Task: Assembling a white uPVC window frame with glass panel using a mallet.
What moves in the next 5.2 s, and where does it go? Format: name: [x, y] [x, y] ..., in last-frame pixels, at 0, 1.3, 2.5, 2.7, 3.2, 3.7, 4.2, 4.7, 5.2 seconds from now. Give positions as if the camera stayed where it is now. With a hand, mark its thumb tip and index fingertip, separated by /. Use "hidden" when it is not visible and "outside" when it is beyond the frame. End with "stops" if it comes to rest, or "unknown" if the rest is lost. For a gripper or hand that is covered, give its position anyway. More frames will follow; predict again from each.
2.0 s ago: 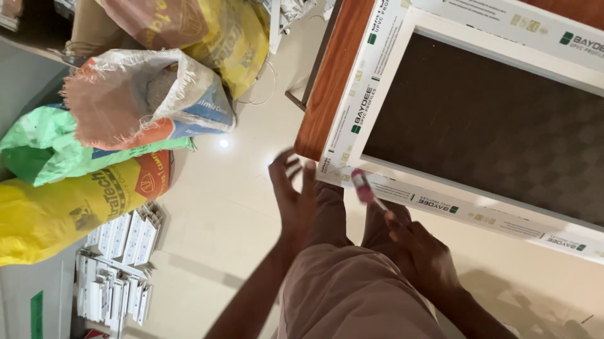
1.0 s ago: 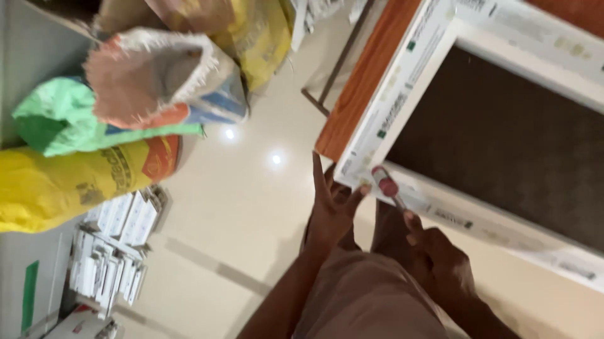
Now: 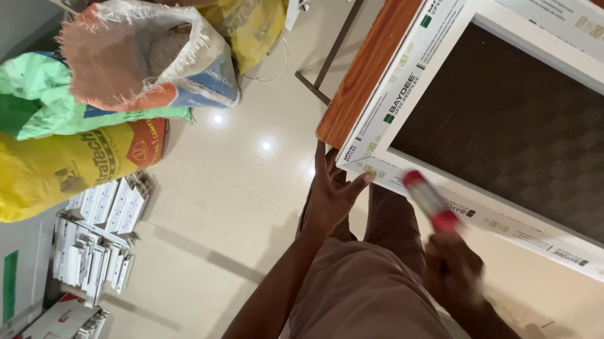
white uPVC window frame with dark glass: [500, 127] [491, 125] [482, 118] [485, 127] [471, 159] stops
red-headed mallet with black grip: [439, 226] [422, 202] [424, 195] [420, 198] [414, 226] [377, 217] [403, 238] [394, 226] [392, 217]
left hand: [371, 178]/[322, 137] [423, 170]/[397, 156] [430, 194]/[418, 179] [428, 223]/[418, 212] [428, 147]/[413, 134] [416, 153]/[397, 143] [418, 147]/[397, 139] [421, 144]/[400, 134] [421, 146]/[404, 138]
right hand: [430, 239]/[431, 222] [433, 215]/[432, 192] [428, 212]/[425, 187] [427, 221]/[431, 196] [400, 255]/[424, 233] [366, 240]/[388, 228] [367, 249]/[390, 235] [363, 229]/[385, 212] [367, 225]/[393, 207]

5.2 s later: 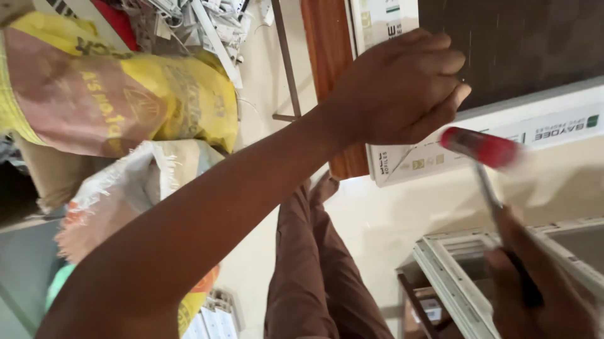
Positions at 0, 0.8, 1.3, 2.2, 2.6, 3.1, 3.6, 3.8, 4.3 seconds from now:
red-headed mallet with black grip: [491, 196] [462, 185] [543, 287] outside outside outside outside outside outside
left hand: [465, 93]/[432, 100] [463, 89]/[434, 94] [473, 84]/[440, 91] outside outside outside outside outside outside
right hand: [467, 227]/[482, 183] [475, 238]/[482, 195] [568, 321]/[585, 289] outside outside outside outside outside outside

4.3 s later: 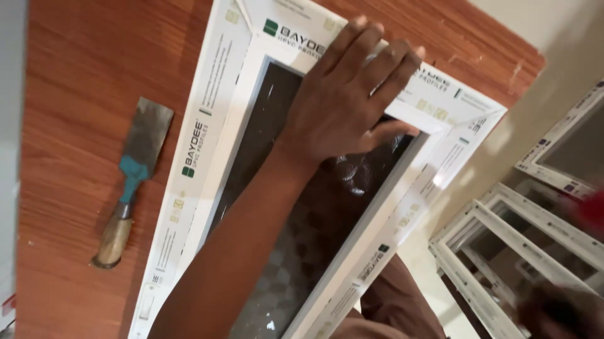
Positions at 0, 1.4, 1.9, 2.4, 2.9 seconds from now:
red-headed mallet with black grip: [580, 226] [516, 189] [537, 250] [523, 222] [502, 171]
left hand: [410, 131]/[412, 48] [415, 121]/[414, 32] [429, 128]/[429, 28] [324, 105]/[245, 29] [278, 271]/[225, 256]
right hand: [483, 257]/[486, 230] [515, 254]/[523, 221] [544, 304]/[548, 269] [537, 284]/[538, 240] [491, 237]/[497, 200]

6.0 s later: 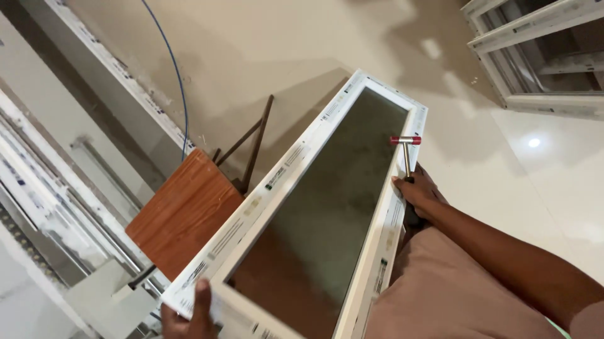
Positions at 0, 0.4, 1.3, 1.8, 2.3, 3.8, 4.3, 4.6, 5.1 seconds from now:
white uPVC window frame with dark glass: [321, 207] [334, 175] [358, 167] [358, 166] [351, 166] [347, 184] [324, 188] [326, 188] [337, 184]
red-headed mallet with black grip: [408, 168] [410, 149] [487, 146] [446, 148] [468, 187] [557, 136] [436, 128] [351, 123] [359, 139]
left hand: [209, 271]/[194, 266] [245, 227]/[237, 222] [280, 236]/[255, 226] [284, 230]/[252, 229] [275, 222]/[250, 222] [289, 251]/[270, 236] [287, 249]/[270, 232] [295, 250]/[271, 235] [280, 245]/[265, 234]
right hand: [394, 180]/[400, 185] [397, 165]/[403, 163] [469, 152]/[474, 158] [442, 167]/[444, 163] [459, 194]/[466, 191] [556, 164]/[578, 147] unknown

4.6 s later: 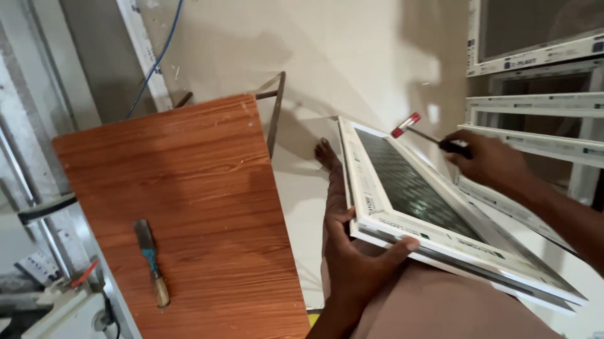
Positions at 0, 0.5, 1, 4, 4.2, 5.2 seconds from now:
white uPVC window frame with dark glass: [411, 188] [421, 189] [419, 186] hidden outside outside
red-headed mallet with black grip: [429, 138] [417, 155] [401, 162] hidden outside outside
left hand: [412, 241]/[353, 215] [402, 231]/[358, 212] [408, 236]/[360, 214] unknown
right hand: [447, 158]/[450, 144] [423, 165]/[424, 170] [402, 165]/[402, 176] unknown

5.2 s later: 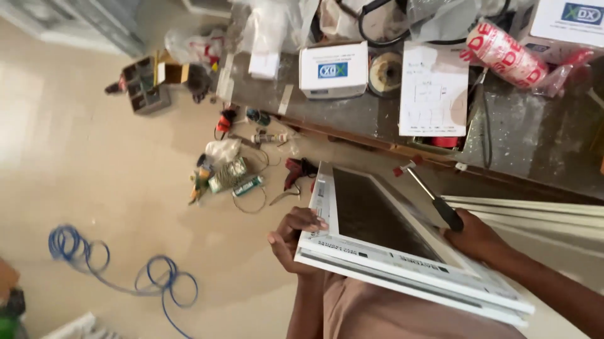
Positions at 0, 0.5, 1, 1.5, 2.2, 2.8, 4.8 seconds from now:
white uPVC window frame with dark glass: [382, 226] [359, 204] [349, 188] [361, 151] [363, 135] [357, 132] hidden
red-headed mallet with black grip: [428, 190] [421, 186] [486, 230] [498, 200] [541, 209] [453, 254] hidden
left hand: [268, 240]/[314, 234] [238, 187]/[276, 188] [226, 161]/[266, 163] [241, 118]/[270, 122] [249, 124]/[261, 116] [357, 166]/[348, 132] outside
right hand: [441, 232]/[451, 224] [423, 220]/[436, 226] [503, 266]/[521, 278] [512, 234]/[521, 223] [522, 258]/[527, 267] [447, 292]/[467, 289] unknown

